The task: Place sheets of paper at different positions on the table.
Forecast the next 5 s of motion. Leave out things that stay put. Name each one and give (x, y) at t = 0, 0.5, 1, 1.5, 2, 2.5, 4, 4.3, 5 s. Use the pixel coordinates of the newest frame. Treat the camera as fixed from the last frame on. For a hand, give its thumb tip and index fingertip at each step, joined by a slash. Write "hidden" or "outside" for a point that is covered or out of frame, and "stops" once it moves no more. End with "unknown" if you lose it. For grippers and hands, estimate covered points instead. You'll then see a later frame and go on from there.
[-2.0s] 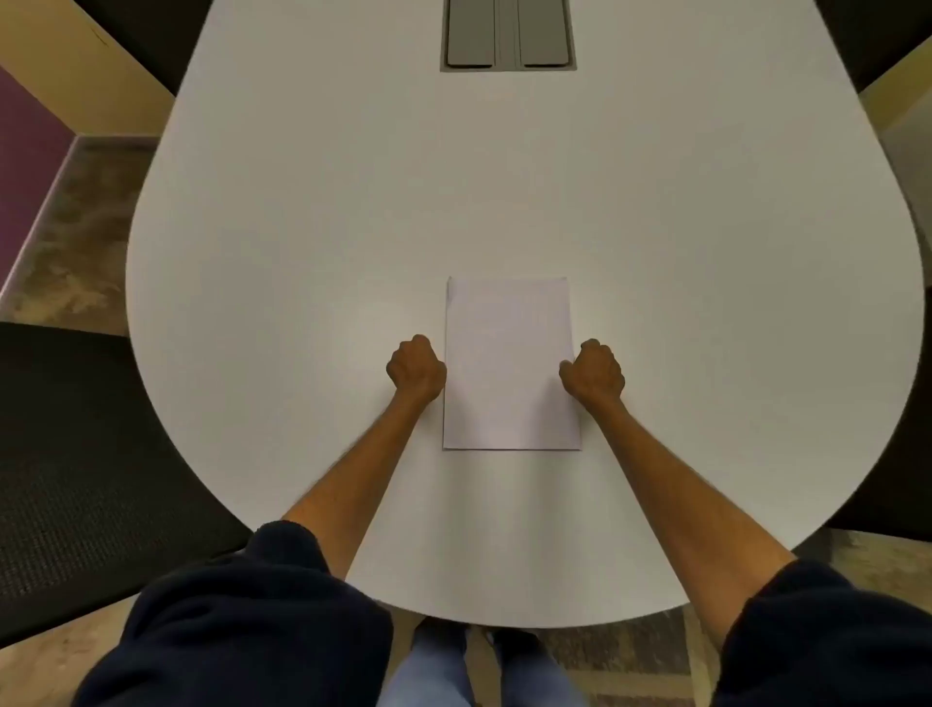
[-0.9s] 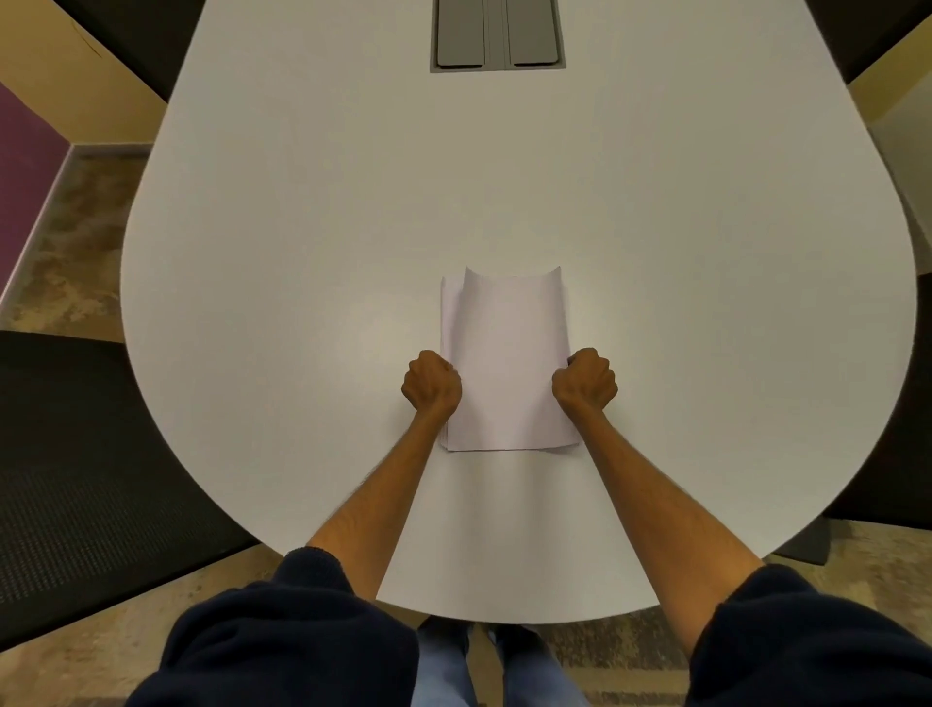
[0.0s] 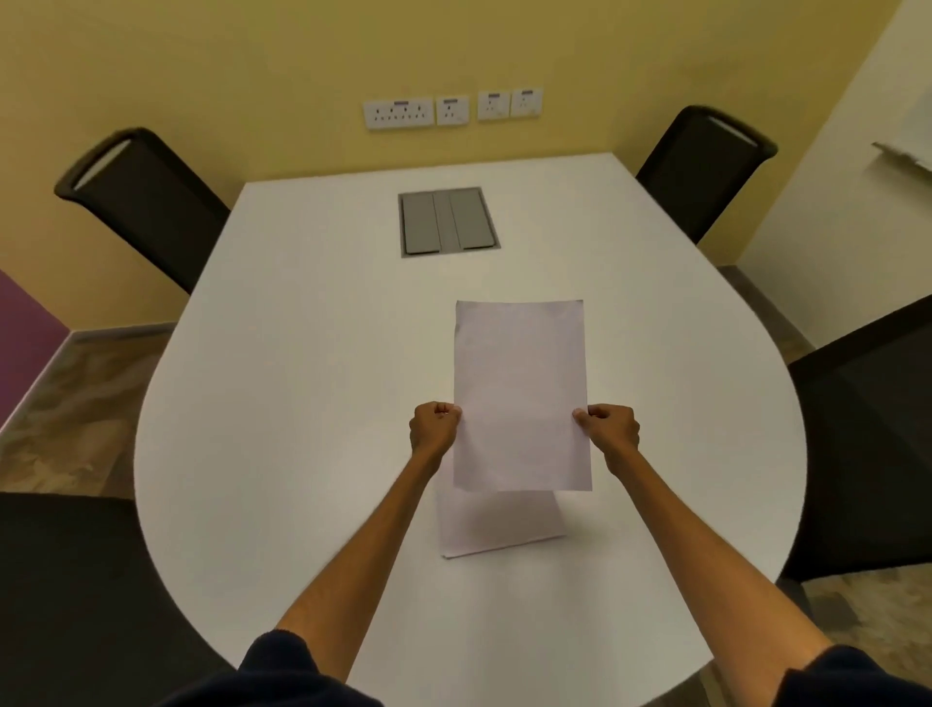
white paper sheet: (521, 395) (606, 382) (770, 403) (869, 417) (820, 350) (756, 349) (696, 419) (699, 420) (702, 425)
left hand: (455, 415)/(457, 421) (523, 395)/(526, 402) (680, 423)/(678, 431) (798, 460)/(791, 466) (781, 391)/(777, 396) (737, 394)/(753, 405) (708, 461)/(713, 472) (707, 457)/(725, 474) (714, 441)/(689, 461)
right hand: (577, 412)/(582, 413) (669, 412)/(676, 411) (861, 436)/(856, 431) outside (895, 340)/(886, 348) (806, 333)/(809, 346) (725, 387)/(724, 388) (727, 390)/(718, 382) (713, 360)/(703, 359)

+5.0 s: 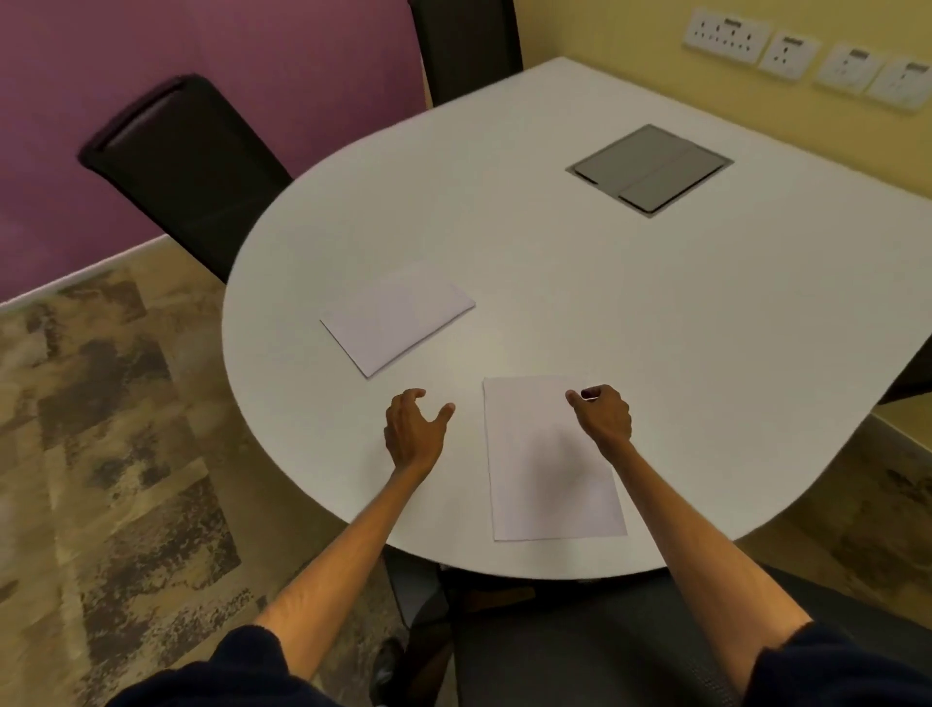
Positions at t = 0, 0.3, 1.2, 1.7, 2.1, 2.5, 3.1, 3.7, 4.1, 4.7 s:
white paper sheet: (398, 316) (398, 316) (398, 316) (398, 316) (398, 316) (398, 316) (397, 316) (397, 313) (411, 297) (437, 342)
left hand: (452, 405)/(425, 397) (350, 376)/(328, 364) (193, 320)/(191, 310) (258, 270)/(262, 267) (321, 271)/(325, 266) (350, 293)/(353, 285) (354, 296)/(357, 294) (358, 285)/(356, 291) (366, 261)/(369, 269) (377, 276)/(387, 285)
right hand: (570, 392)/(584, 396) (503, 349)/(520, 352) (342, 324)/(371, 327) (368, 308)/(393, 316) (390, 316)/(416, 330) (393, 331)/(405, 345) (393, 334)/(396, 345) (395, 328)/(398, 335) (397, 322)/(394, 335) (385, 398)/(385, 409)

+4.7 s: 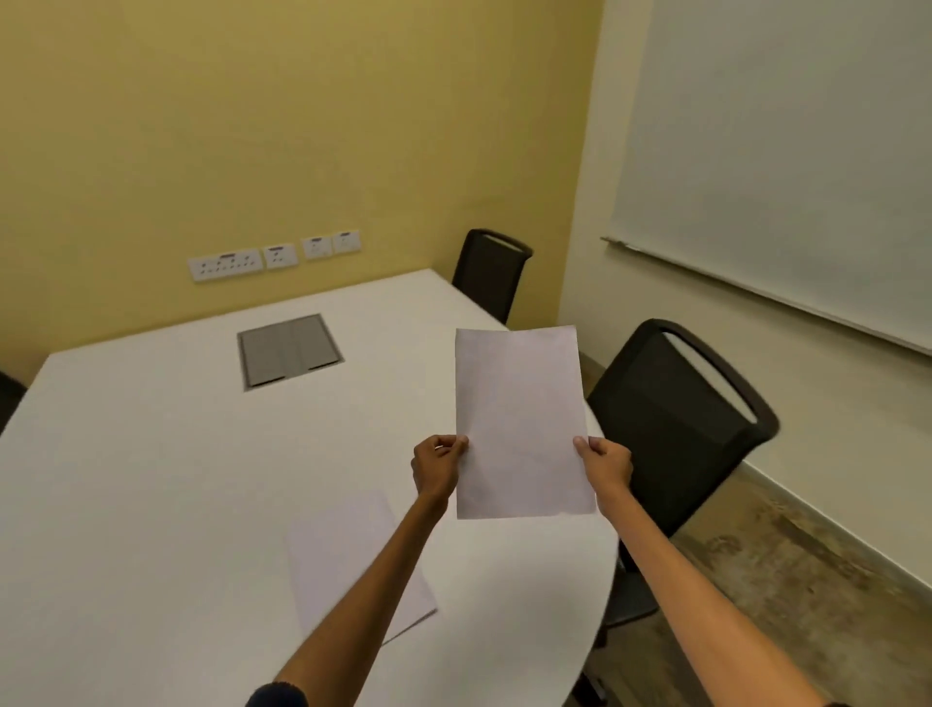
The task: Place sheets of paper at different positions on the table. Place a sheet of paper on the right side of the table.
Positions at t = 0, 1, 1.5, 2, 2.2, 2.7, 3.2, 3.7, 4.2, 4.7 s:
white paper sheet: (523, 423) (921, 383) (866, 310) (783, 275) (746, 262) (645, 241) (577, 223) (520, 205) (469, 211) (441, 240)
left hand: (466, 439)/(462, 446) (857, 382)/(838, 386) (819, 311)/(807, 320) (756, 281)/(750, 289) (726, 268)/(718, 274) (633, 247)/(629, 254) (568, 230)/(564, 236) (517, 216)/(513, 222) (471, 222)/(467, 230) (448, 255)/(448, 261)
right hand: (579, 442)/(577, 457) outside (927, 330)/(924, 337) (826, 284)/(825, 290) (785, 268)/(782, 274) (673, 245)/(670, 251) (599, 227)/(598, 232) (534, 207)/(536, 209) (478, 211)/(474, 217) (442, 237)/(438, 243)

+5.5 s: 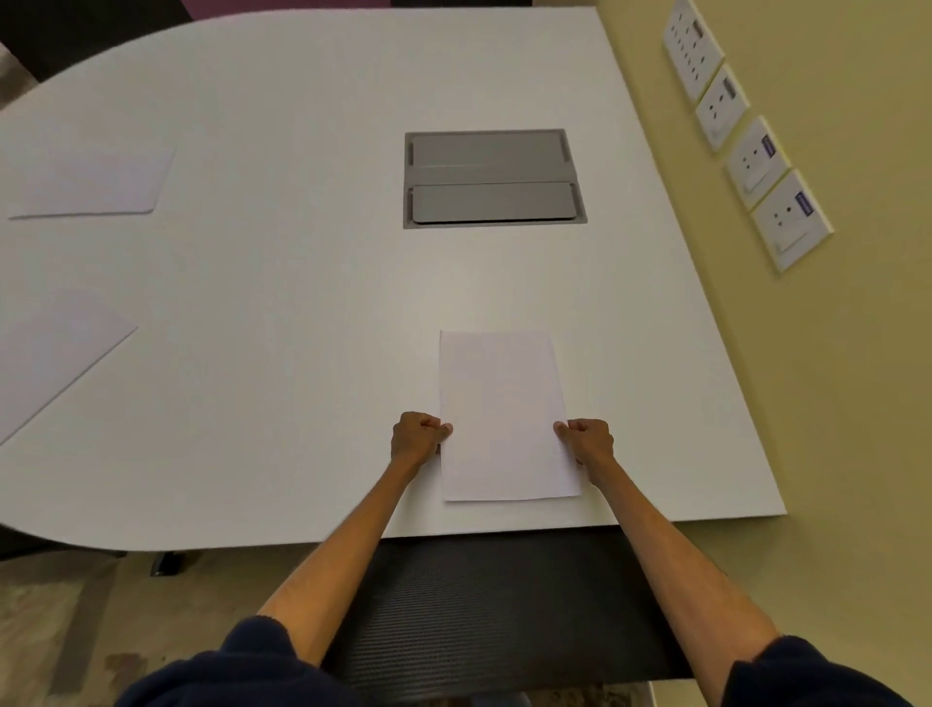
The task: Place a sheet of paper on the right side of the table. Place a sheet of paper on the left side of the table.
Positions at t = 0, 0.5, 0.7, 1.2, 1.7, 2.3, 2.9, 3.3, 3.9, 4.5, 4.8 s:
white paper sheet: (504, 414) (499, 413) (498, 412) (499, 415) (498, 412) (484, 393) stops
left hand: (448, 433)/(437, 443) (448, 430)/(425, 412) (461, 436)/(438, 391) (454, 451)/(449, 391) (455, 447)/(445, 389) (456, 429)/(431, 373) (166, 506)/(96, 496) outside outside outside outside
right hand: (559, 430)/(574, 441) (549, 425)/(567, 417) (542, 431)/(565, 402) (537, 464)/(546, 393) (538, 457)/(544, 388) (525, 428)/(536, 390) (256, 450)/(267, 416) outside outside outside outside

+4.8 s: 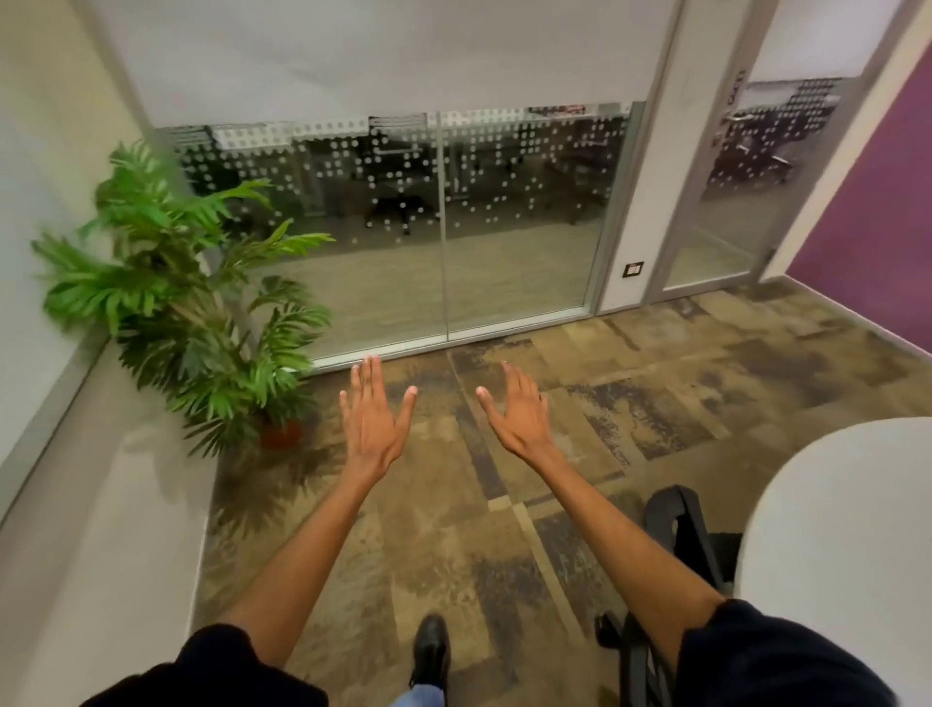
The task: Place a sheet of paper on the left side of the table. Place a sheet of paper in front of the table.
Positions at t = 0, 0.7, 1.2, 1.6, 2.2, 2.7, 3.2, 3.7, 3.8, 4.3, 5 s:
left hand: (411, 390)/(374, 360) (532, 266)/(519, 245) (660, 230)/(649, 214) (776, 260)/(768, 245) outside outside outside outside outside outside outside
right hand: (483, 389)/(507, 363) (575, 270)/(605, 264) (708, 244)/(735, 247) (830, 285)/(865, 297) outside outside outside outside outside outside outside

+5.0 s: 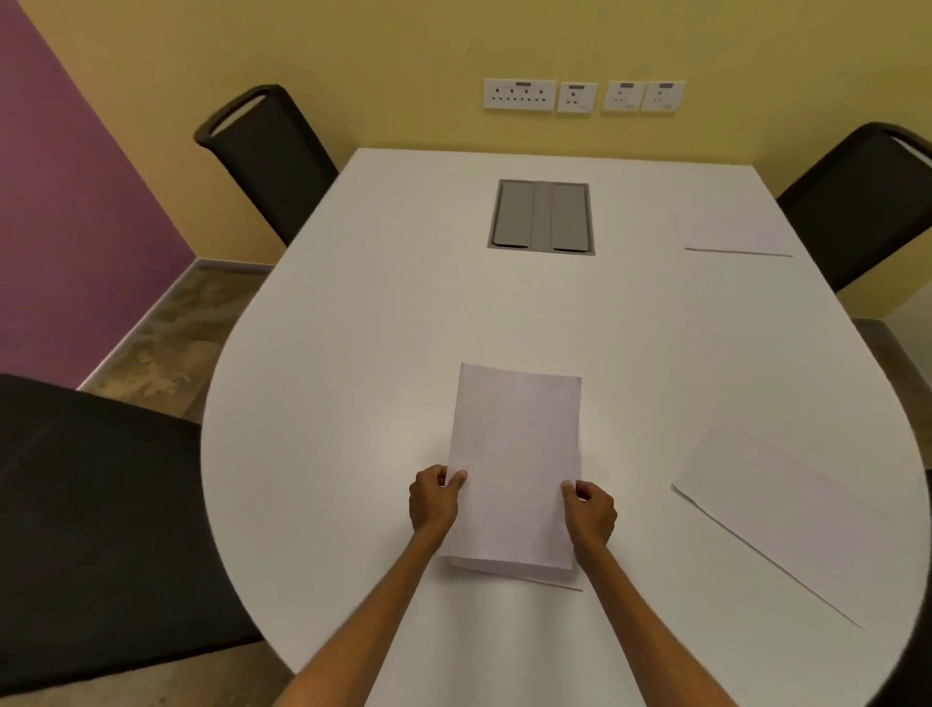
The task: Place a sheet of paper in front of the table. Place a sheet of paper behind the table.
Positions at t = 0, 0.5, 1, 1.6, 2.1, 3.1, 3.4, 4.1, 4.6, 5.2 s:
white paper sheet: (514, 465) (407, 449) (162, 492) outside outside (116, 256) (194, 290) (280, 415) (293, 459) (310, 458)
left hand: (462, 472)/(456, 485) (346, 493)/(344, 521) (47, 595)/(61, 627) outside outside (34, 255)/(32, 268) (131, 275)/(110, 291) (240, 381)/(227, 387) (269, 421)/(253, 417) (278, 422)/(280, 404)
right hand: (569, 485)/(569, 489) (474, 454)/(474, 459) (261, 485)/(266, 488) outside outside (140, 281)/(151, 289) (201, 321)/(214, 328) (276, 460)/(265, 480) (294, 502)/(269, 513) (303, 494)/(319, 516)

